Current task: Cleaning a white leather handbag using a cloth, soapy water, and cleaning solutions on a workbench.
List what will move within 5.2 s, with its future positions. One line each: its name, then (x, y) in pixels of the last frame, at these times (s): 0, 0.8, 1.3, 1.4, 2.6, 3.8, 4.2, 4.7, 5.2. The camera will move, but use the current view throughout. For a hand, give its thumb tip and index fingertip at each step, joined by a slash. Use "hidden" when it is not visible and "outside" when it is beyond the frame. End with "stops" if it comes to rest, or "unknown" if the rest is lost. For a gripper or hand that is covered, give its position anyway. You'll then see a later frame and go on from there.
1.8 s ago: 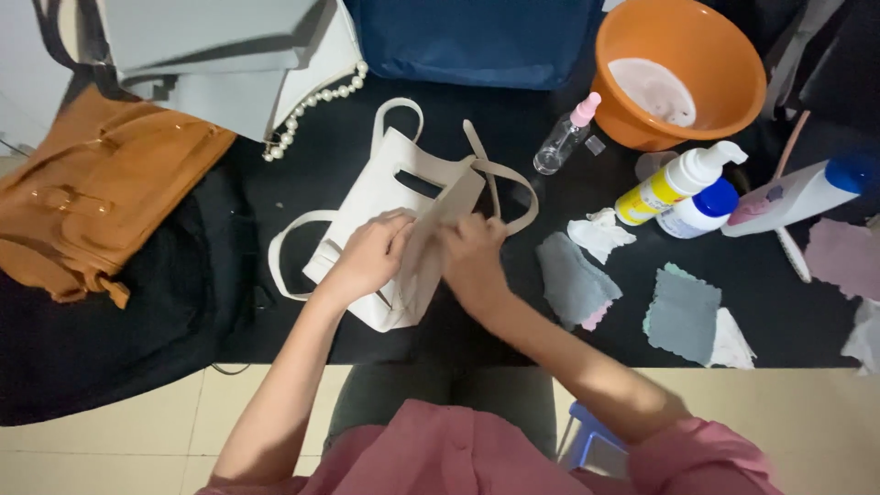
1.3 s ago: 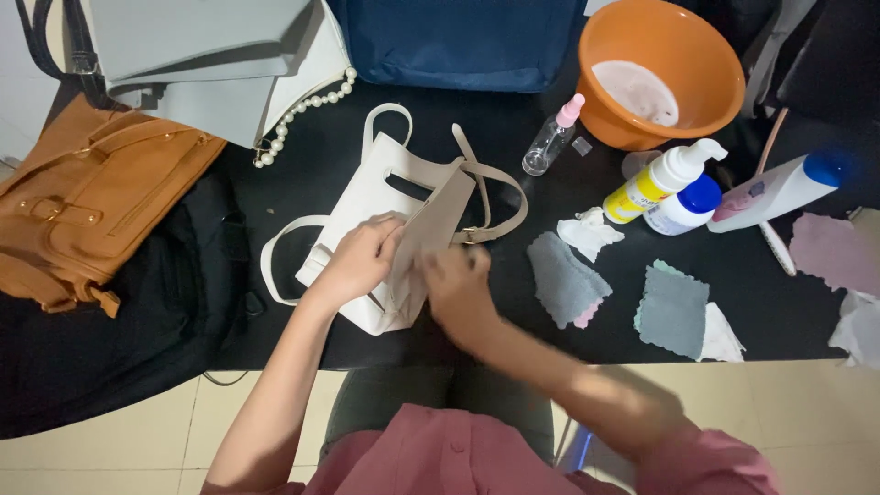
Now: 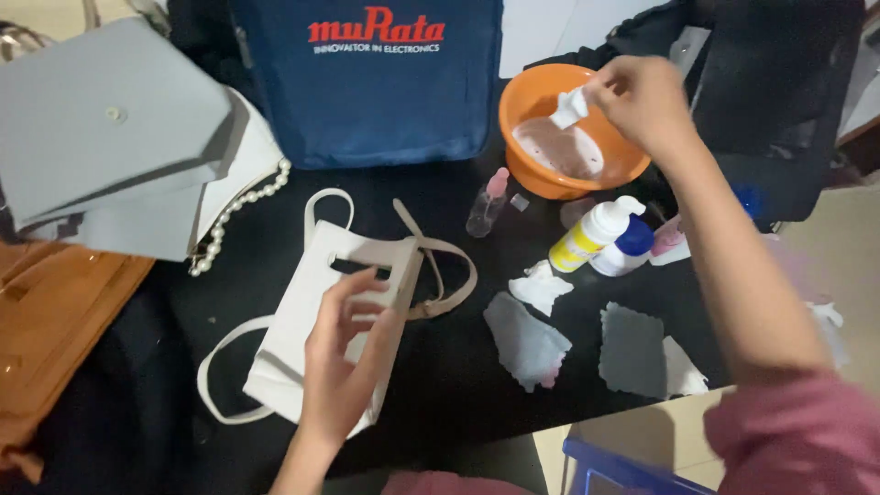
small white wipe: (569, 109) (575, 127) (563, 130) (569, 127) (564, 101) (590, 100) (583, 115) (555, 159) (535, 173)
left hand: (393, 318)/(379, 281) (256, 352)/(253, 330) (213, 375)/(227, 356) (214, 375)/(234, 357) (219, 387)/(233, 357) (221, 386)/(233, 356) (220, 389)/(233, 360) (224, 384)/(235, 360) (228, 385)/(242, 360)
right hand: (588, 99)/(592, 105) (567, 113)/(569, 123) (547, 121)/(549, 125) (552, 123)/(548, 128) (554, 101)/(555, 108) (583, 99)/(600, 105) (589, 88)/(607, 93) (540, 151)/(543, 152) (527, 172)/(530, 149)

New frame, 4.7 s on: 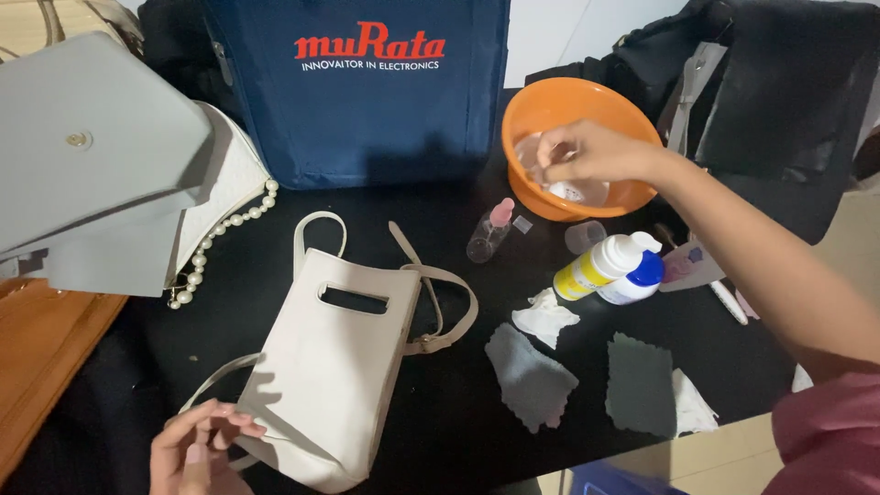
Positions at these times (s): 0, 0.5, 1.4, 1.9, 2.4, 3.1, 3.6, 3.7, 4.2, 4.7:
small white wipe: (561, 184) (539, 198) (545, 203) stops
gray and pink two-sided cloth: (529, 378) (529, 378) (529, 378) (514, 352) (404, 293) (377, 407) (420, 415) (448, 364) (400, 286) (355, 402)
left hand: (201, 438)/(214, 408) (205, 438)/(221, 408) (299, 439)/(296, 407) (385, 386)/(368, 360) (345, 356)/(352, 352) (342, 346)/(351, 346) (340, 350)/(349, 339) (340, 355)/(347, 341) (345, 358)/(356, 347) (341, 355)/(344, 398)
right hand: (545, 174)/(548, 176) (531, 197)/(534, 172) (645, 218)/(652, 179) (534, 373)/(523, 357) (369, 328)/(381, 330) (367, 452)/(381, 462) (443, 427)/(439, 438) (456, 380)/(451, 392) (370, 318)/(373, 294) (335, 441)/(332, 436)

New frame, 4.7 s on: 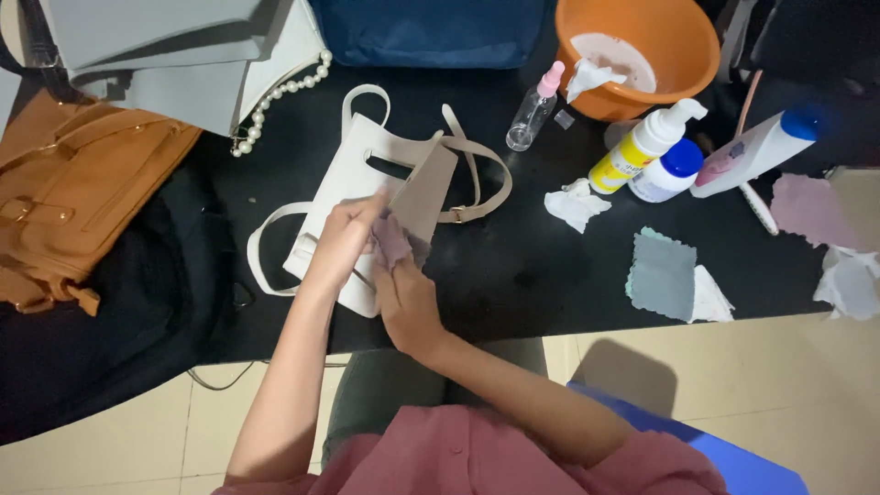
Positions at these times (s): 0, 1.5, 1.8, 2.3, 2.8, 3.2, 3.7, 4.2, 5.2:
gray and pink two-sided cloth: (393, 241) (417, 218) (412, 259) (428, 286) (426, 193) (405, 275) (451, 140) (434, 182) (415, 252)
left hand: (385, 194)/(384, 233) (393, 206)/(400, 204) (391, 202)/(402, 197) (391, 201)/(398, 196) (380, 208)/(383, 205) (386, 199)/(393, 194) (383, 204)/(387, 198) (388, 204)/(394, 198) (390, 203)/(394, 199)
right hand: (377, 257)/(373, 262) (408, 242)/(420, 261) (412, 282)/(424, 305) (445, 293)/(445, 313) (407, 217)/(413, 228) (403, 297)/(391, 298) (455, 164)/(452, 162) (415, 202)/(425, 219) (409, 278)/(414, 291)

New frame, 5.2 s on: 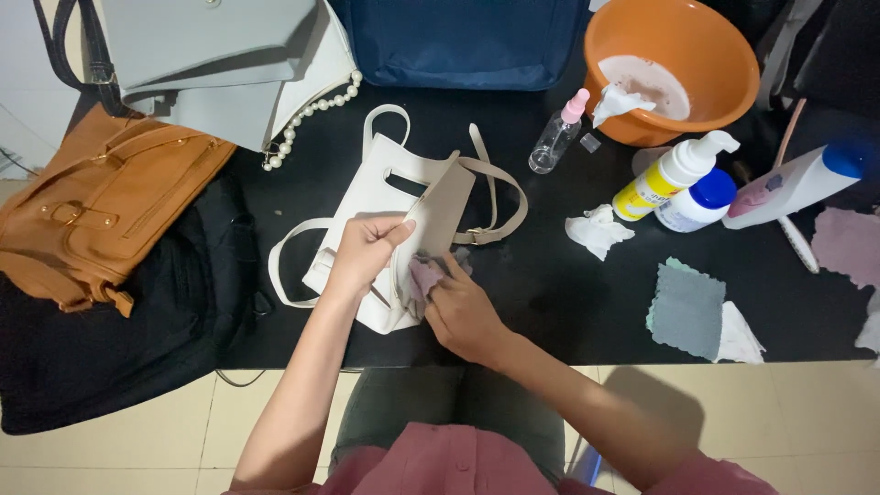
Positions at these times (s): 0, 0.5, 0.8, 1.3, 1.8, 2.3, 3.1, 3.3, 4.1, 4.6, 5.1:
gray and pink two-sided cloth: (432, 272) (431, 302) (477, 258) (409, 222) (419, 290) (427, 174) (454, 156) (434, 272) (434, 267) (446, 180) (423, 295)
left hand: (411, 221)/(416, 216) (411, 219)/(415, 214) (410, 222)/(412, 216) (394, 228)/(406, 217) (401, 219)/(413, 212) (395, 239)/(404, 244) (406, 233)/(420, 223) (410, 235)/(426, 222) (409, 236)/(426, 227) (405, 231)/(420, 225) (406, 226)/(421, 218)
right hand: (425, 297)/(430, 309) (433, 323)/(439, 340) (495, 248)/(486, 264) (414, 255)/(408, 207) (430, 319)/(404, 286) (399, 193)/(431, 161) (438, 164)/(467, 139) (409, 265)/(426, 239) (402, 256)/(427, 230) (426, 183)/(452, 161) (410, 322)/(401, 284)

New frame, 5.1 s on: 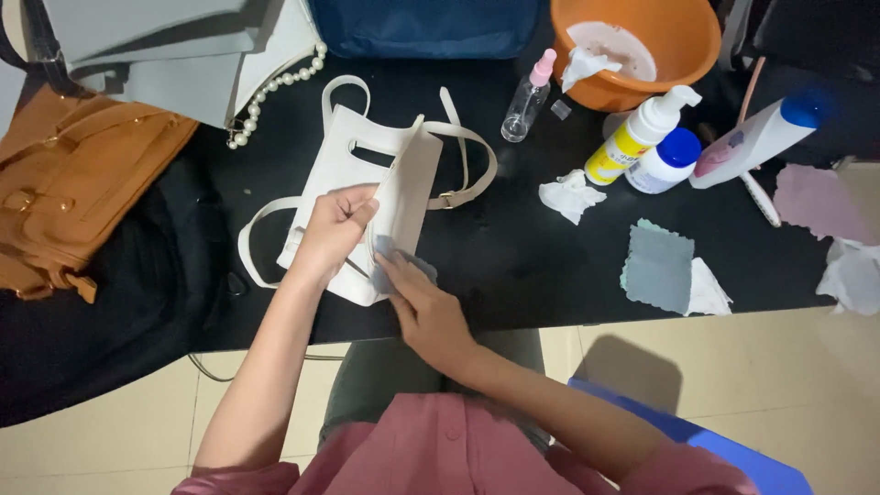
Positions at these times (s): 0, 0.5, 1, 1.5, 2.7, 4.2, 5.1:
gray and pink two-sided cloth: (397, 265) (409, 182) (412, 186) (410, 180) (380, 245) (428, 113) (405, 232)
left hand: (377, 197)/(392, 188) (378, 199)/(389, 191) (375, 199)/(385, 193) (369, 205)/(381, 200) (374, 196)/(389, 193) (396, 189)/(391, 171) (372, 169)/(383, 164)
right hand: (386, 293)/(374, 255) (409, 219)/(414, 204) (412, 209)/(405, 205) (415, 203)/(409, 197) (381, 259)/(370, 262) (427, 118)/(430, 109) (407, 234)/(400, 220)

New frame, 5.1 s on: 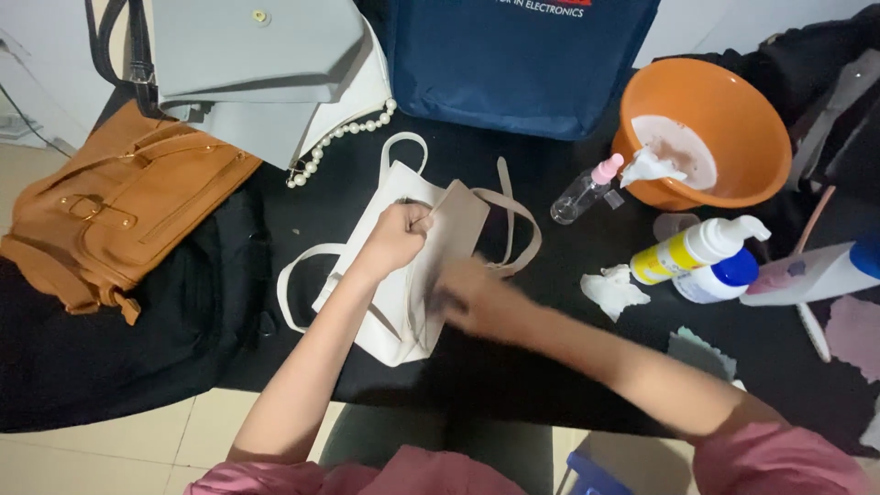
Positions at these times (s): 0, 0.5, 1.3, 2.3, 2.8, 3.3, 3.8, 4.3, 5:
gray and pink two-sided cloth: (443, 298) (437, 327) (483, 200) (446, 270) (444, 230) (460, 191) (446, 239) (433, 255) (477, 222)
right hand: (445, 301)/(440, 286) (434, 332)/(438, 323) (479, 211)/(480, 203) (448, 270)/(450, 258) (445, 233)/(444, 225) (452, 207)/(450, 194) (444, 234)/(444, 222) (428, 251)/(431, 246) (469, 230)/(469, 224)

